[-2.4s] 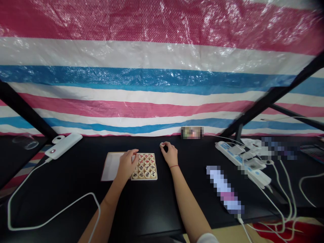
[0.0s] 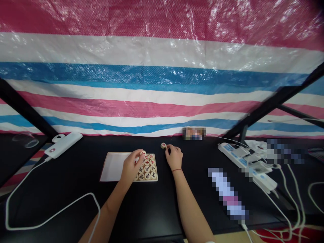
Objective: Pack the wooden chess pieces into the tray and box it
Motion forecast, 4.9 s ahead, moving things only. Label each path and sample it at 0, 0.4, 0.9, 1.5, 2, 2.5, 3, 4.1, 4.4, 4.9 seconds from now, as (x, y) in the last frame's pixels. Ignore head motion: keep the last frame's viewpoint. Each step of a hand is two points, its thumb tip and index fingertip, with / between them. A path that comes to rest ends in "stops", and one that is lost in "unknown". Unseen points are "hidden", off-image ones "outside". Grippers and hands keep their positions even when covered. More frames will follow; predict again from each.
round wooden chess piece: (144, 153) (144, 155) (168, 146) stops
round wooden chess piece: hidden hidden hidden hidden hidden (146, 153) (161, 146) hidden hidden hidden
round wooden chess piece: hidden hidden hidden hidden hidden (145, 155) (146, 153) (166, 145) (172, 146) (172, 146)
left hand: (142, 156)/(142, 151) (142, 156)/(143, 154) (140, 155)/(141, 152) (139, 156)/(141, 154) (145, 155)/(143, 160) (145, 153)/(145, 153) (145, 154)/(145, 152) (149, 158)/(152, 152) (147, 157)/(150, 157) (145, 157)/(148, 156)
right hand: (168, 149)/(167, 147) (145, 160)/(142, 158) (169, 148)/(170, 146) (168, 147)/(168, 145) (153, 153)/(151, 155) (151, 158)/(149, 152) (163, 150)/(162, 147) (167, 148)/(167, 144) (173, 147)/(173, 145) (171, 148)/(172, 147)

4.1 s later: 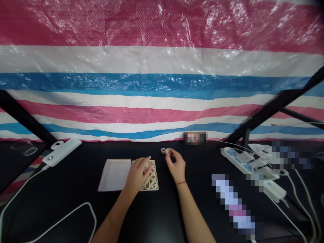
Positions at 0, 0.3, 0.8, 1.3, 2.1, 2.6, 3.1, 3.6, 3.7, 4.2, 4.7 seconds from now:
round wooden chess piece: hidden hidden hidden hidden (161, 156) (178, 154) (178, 154) hidden hidden hidden hidden
round wooden chess piece: hidden hidden hidden hidden (149, 157) (147, 156) (154, 162) (179, 152) stops
left hand: (150, 166)/(152, 159) (147, 165)/(151, 165) (145, 164)/(149, 164) (150, 162)/(149, 167) (150, 158)/(149, 157) (148, 158)/(147, 151) (151, 165)/(155, 158) (152, 163)/(155, 157) (152, 163)/(155, 157) (151, 163)/(154, 158) (137, 165)/(137, 169)
right hand: (169, 155)/(168, 151) (174, 153)/(174, 151) (173, 154)/(174, 152) (158, 158)/(157, 160) (162, 158)/(162, 152) (179, 153)/(178, 153) (153, 164)/(153, 160) (180, 153)/(179, 152) (179, 154)/(178, 152) (178, 154)/(179, 151) (155, 160)/(151, 161)

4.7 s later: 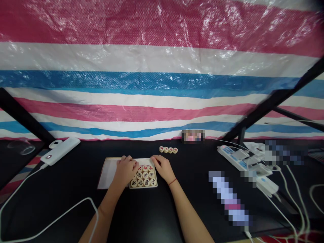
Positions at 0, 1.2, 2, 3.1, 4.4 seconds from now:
round wooden chess piece: hidden hidden (138, 158) (163, 154) (162, 154)
left hand: (136, 163)/(136, 167) (136, 158)/(137, 156) (142, 160)/(141, 153) (140, 162)/(143, 159) (141, 168)/(140, 169)
right hand: (154, 158)/(150, 159) (146, 165)/(145, 159) (161, 156)/(161, 155) (162, 156)/(162, 155) (151, 159)/(151, 167)

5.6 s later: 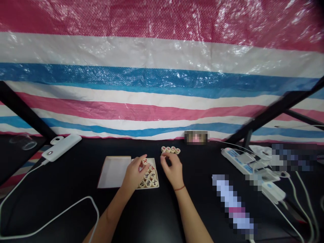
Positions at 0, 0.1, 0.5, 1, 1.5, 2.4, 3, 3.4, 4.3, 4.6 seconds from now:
round wooden chess piece: (145, 161) (149, 163) (172, 154) stops
round wooden chess piece: hidden hidden hidden hidden hidden hidden hidden (154, 166) (176, 158) (176, 158)
round wooden chess piece: hidden hidden hidden hidden hidden hidden hidden (149, 163) (152, 165) (180, 157)
left hand: (146, 164)/(147, 156) (146, 166)/(150, 157) (149, 166)/(152, 159) (148, 165)/(151, 161) (148, 165)/(150, 162) (145, 165)/(148, 161) (148, 167)/(148, 168) (149, 161)/(149, 160) (150, 168)/(154, 162) (150, 165)/(152, 159)
right hand: (162, 158)/(161, 156) (152, 164)/(152, 161) (171, 155)/(172, 152) (175, 156)/(172, 149) (178, 157)/(172, 146) (179, 153)/(178, 144) (157, 162)/(153, 165) (155, 166)/(153, 161) (152, 167)/(152, 164) (179, 157)/(179, 155)

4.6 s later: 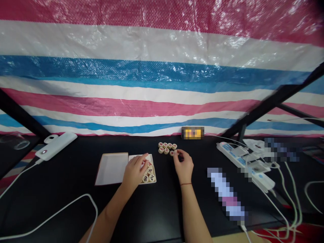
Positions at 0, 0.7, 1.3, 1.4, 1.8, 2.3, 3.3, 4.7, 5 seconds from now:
round wooden chess piece: hidden hidden hidden hidden (147, 160) (179, 151) (176, 153) hidden hidden
round wooden chess piece: hidden hidden hidden hidden hidden (142, 154) (180, 150) (176, 151) (176, 151)
left hand: (146, 161)/(149, 155) (145, 160)/(147, 155) (147, 162)/(148, 163) (147, 163)/(149, 164) (148, 162)/(149, 160) (143, 155)/(141, 150) (149, 164)/(149, 152) (132, 169)/(132, 171) (131, 172)/(132, 173)
right hand: (175, 152)/(175, 150) (172, 153)/(173, 152) (157, 158)/(153, 158) (154, 159)/(149, 159) (156, 161)/(151, 157) (177, 151)/(177, 149) (178, 152)/(178, 150) (152, 159)/(148, 160) (152, 159)/(148, 159)

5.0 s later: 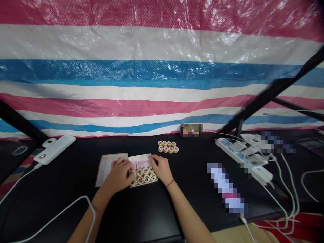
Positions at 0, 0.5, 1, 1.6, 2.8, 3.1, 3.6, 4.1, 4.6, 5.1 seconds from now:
round wooden chess piece: hidden (132, 171) (145, 160) (160, 157) hidden hidden hidden hidden hidden hidden
round wooden chess piece: hidden hidden (143, 159) (142, 159) (161, 155) stops
round wooden chess piece: hidden hidden hidden hidden hidden (139, 171) (138, 171) (145, 162) (168, 156) (167, 157)
round wooden chess piece: hidden hidden hidden hidden hidden hidden hidden (143, 164) (137, 159) (150, 164)
left hand: (132, 172)/(132, 173) (133, 171)/(135, 171) (142, 159)/(144, 156) (142, 162)/(143, 155) (138, 164)/(141, 163) (134, 164)/(138, 165) (139, 172)/(138, 173) (144, 164)/(143, 161) (139, 160)/(138, 156) (149, 170)/(150, 165)
right hand: (152, 159)/(148, 159) (151, 159)/(148, 160) (145, 164)/(144, 158) (156, 158)/(157, 152) (160, 156)/(162, 156) (157, 156)/(157, 154) (149, 158)/(147, 165) (147, 165)/(147, 161) (168, 157)/(168, 155) (153, 164)/(152, 161)

